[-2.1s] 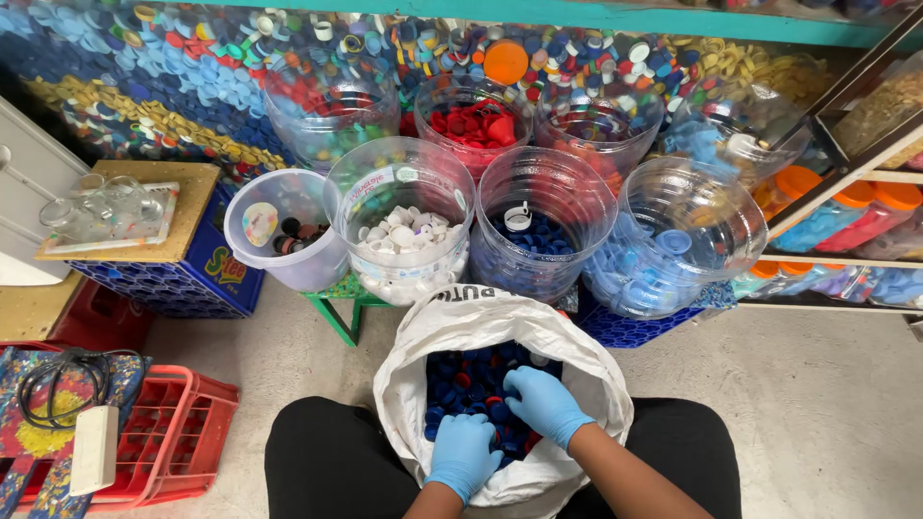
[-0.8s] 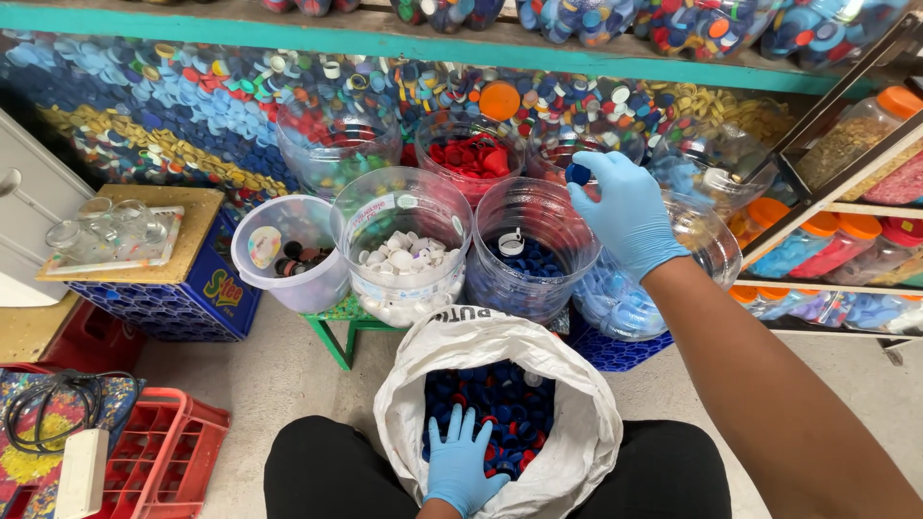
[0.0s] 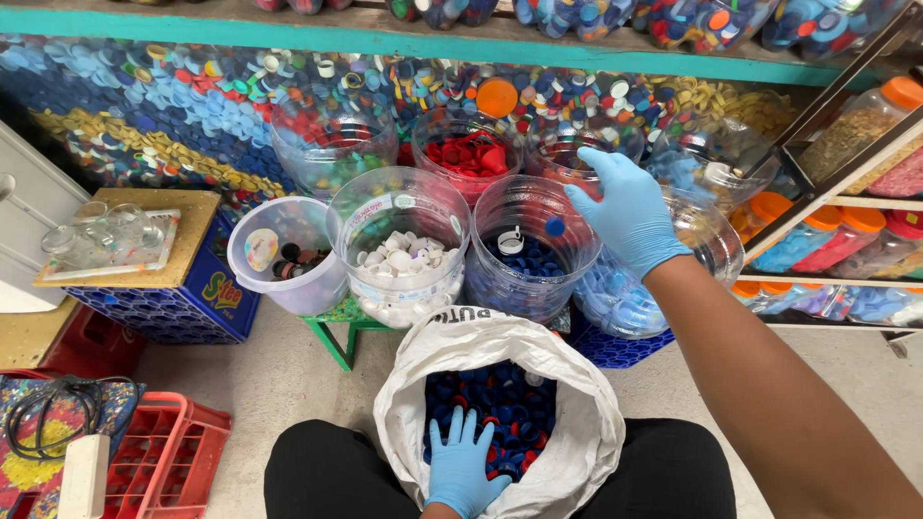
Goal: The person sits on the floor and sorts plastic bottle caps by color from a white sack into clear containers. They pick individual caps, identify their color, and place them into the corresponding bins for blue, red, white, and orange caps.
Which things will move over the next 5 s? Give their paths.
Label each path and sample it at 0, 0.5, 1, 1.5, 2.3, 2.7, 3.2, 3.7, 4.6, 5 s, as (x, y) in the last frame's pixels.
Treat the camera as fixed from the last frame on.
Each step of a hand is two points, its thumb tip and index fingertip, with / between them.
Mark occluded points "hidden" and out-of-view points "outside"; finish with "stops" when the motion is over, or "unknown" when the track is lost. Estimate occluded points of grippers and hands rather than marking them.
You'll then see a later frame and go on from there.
right hand: (570, 187)/(581, 146) (557, 207)/(559, 183) (517, 425)/(520, 419) (506, 366)/(503, 368) (586, 158)/(575, 147) (575, 164)/(575, 133) (503, 355)/(495, 338) (540, 422)/(529, 421) (585, 169)/(584, 147) (591, 156)/(594, 131)

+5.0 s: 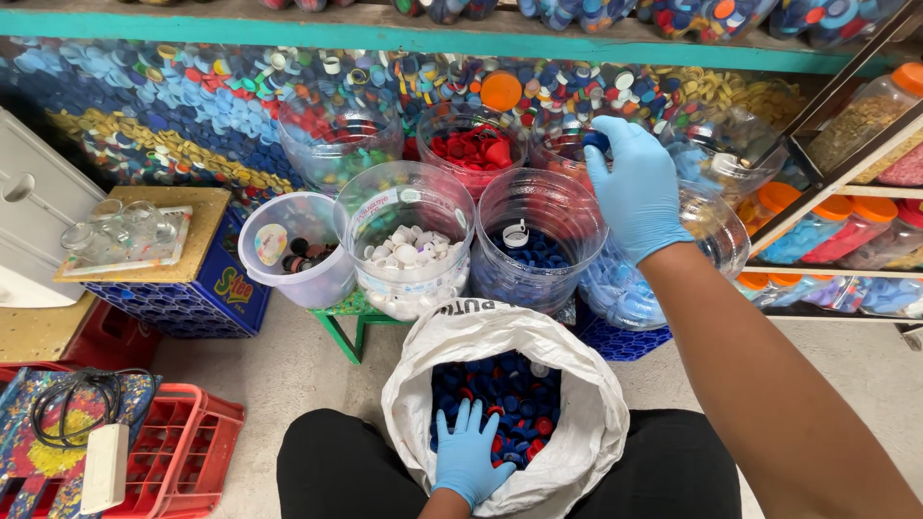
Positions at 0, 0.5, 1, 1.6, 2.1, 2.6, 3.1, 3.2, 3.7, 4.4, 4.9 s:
dark blue bottle cap: hidden hidden hidden (563, 233) (603, 163) (590, 170) hidden hidden hidden hidden hidden
dark blue bottle cap: hidden hidden hidden hidden hidden hidden hidden hidden hidden (535, 330) (618, 130)
right hand: (591, 145)/(595, 120) (525, 269)/(516, 273) (531, 417)/(531, 415) (555, 234)/(552, 230) (594, 167)/(595, 158) (583, 171)/(610, 125) (590, 177)/(602, 136) (580, 193)/(577, 161) (521, 444)/(516, 439) (530, 336)/(523, 330) (621, 139)/(618, 112)

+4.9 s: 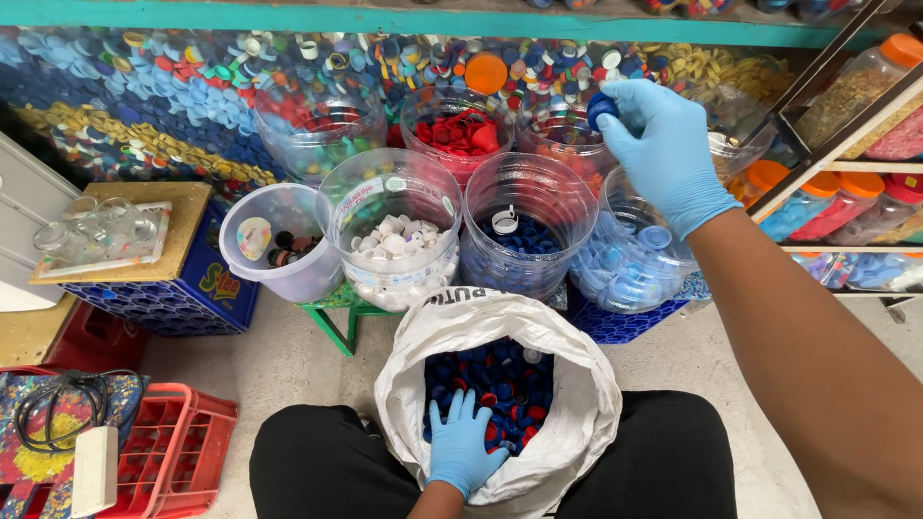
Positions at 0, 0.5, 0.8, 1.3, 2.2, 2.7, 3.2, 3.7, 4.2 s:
dark blue bottle cap: (601, 110) (591, 121) (584, 122) (588, 128) hidden hidden hidden hidden hidden
left hand: (507, 451)/(490, 416) (507, 451)/(490, 416) (507, 451)/(490, 417) (507, 451)/(491, 417) (506, 451)/(490, 417) (507, 451)/(491, 415) (496, 446)/(490, 408) (491, 398)/(488, 395) (509, 339)/(510, 340)
right hand: (604, 119)/(601, 91) (601, 119)/(591, 101) (593, 124)/(583, 108) (594, 123)/(585, 108) (577, 138)/(575, 100) (528, 208)/(518, 187) (500, 397)/(487, 382) (517, 406)/(508, 390) (515, 402)/(507, 390)

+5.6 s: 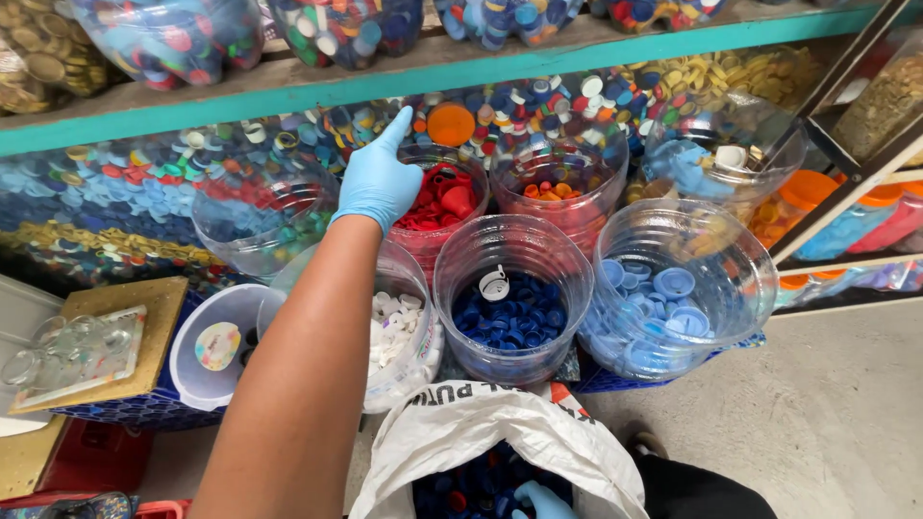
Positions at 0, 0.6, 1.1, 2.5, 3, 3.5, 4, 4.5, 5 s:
red bottle cap: hidden hidden hidden (396, 93) (391, 63) hidden hidden hidden hidden
left hand: (406, 173)/(408, 112) (446, 299)/(466, 245) outside (389, 113)/(392, 56) (386, 79)/(385, 28) (392, 159)/(385, 112) (469, 345)/(487, 335) outside outside
right hand: (513, 511)/(516, 493) outside/(511, 498) outside/(514, 483) outside/(506, 503) outside/(503, 504) outside/(499, 503) outside/(497, 516) outside outside

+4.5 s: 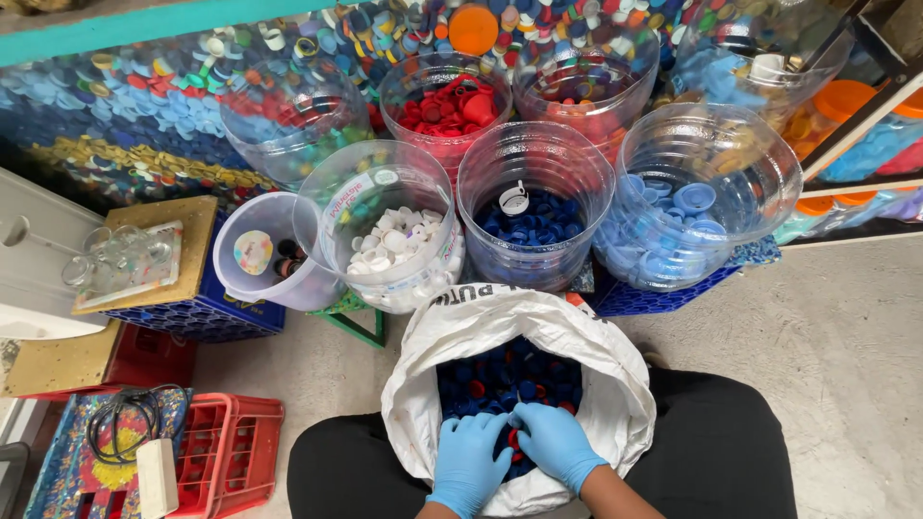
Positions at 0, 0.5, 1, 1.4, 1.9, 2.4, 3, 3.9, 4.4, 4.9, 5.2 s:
red bottle cap: (513, 437) (511, 430) (491, 297) outside outside hidden hidden hidden hidden hidden hidden
red bottle cap: hidden hidden hidden hidden hidden hidden (481, 390) (483, 391) (501, 284) outside outside
left hand: (508, 449)/(511, 416) (513, 444)/(516, 413) (493, 304)/(495, 280) outside (430, 1)/outside (436, 62)/outside (504, 318)/(527, 312) (488, 401)/(475, 394) (502, 293)/(498, 287) outside (425, 3)/outside
right hand: (523, 432)/(518, 429) (517, 424)/(520, 428) (514, 415)/(510, 413) (511, 425)/(508, 410) (511, 419)/(507, 408) (508, 404)/(506, 412) (512, 425)/(506, 408) (514, 433)/(509, 416) (514, 433)/(510, 420) (506, 424)/(504, 410) (509, 421)/(503, 414)

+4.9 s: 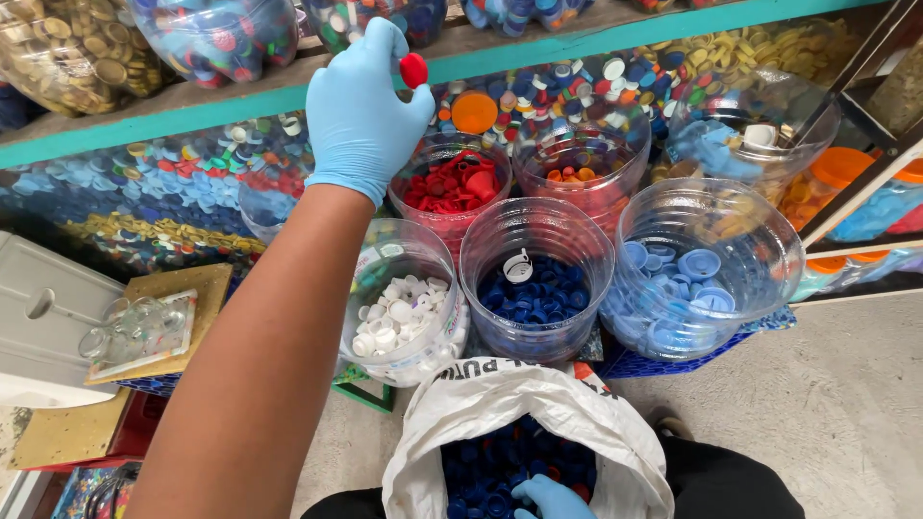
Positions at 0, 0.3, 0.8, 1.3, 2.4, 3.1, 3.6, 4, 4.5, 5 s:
red bottle cap: (412, 69) (416, 97) hidden hidden hidden hidden hidden hidden hidden hidden
red bottle cap: hidden hidden hidden hidden outside (443, 206) (405, 53) hidden hidden hidden
left hand: (417, 85)/(401, 64) (421, 112)/(405, 92) (413, 166)/(403, 131) (484, 372)/(499, 347) outside/(515, 504) (443, 222)/(447, 192) (405, 70)/(409, 23) (403, 126)/(399, 73) (478, 323)/(483, 314) (541, 514)/(538, 497)
right hand: (513, 512)/(511, 494) (517, 505)/(511, 495) (518, 500)/(511, 487) (544, 517)/(519, 494) outside/(525, 496) (540, 515)/(525, 494) (532, 504)/(522, 486) (531, 503)/(522, 484) (548, 496)/(530, 481) (568, 492)/(544, 470)

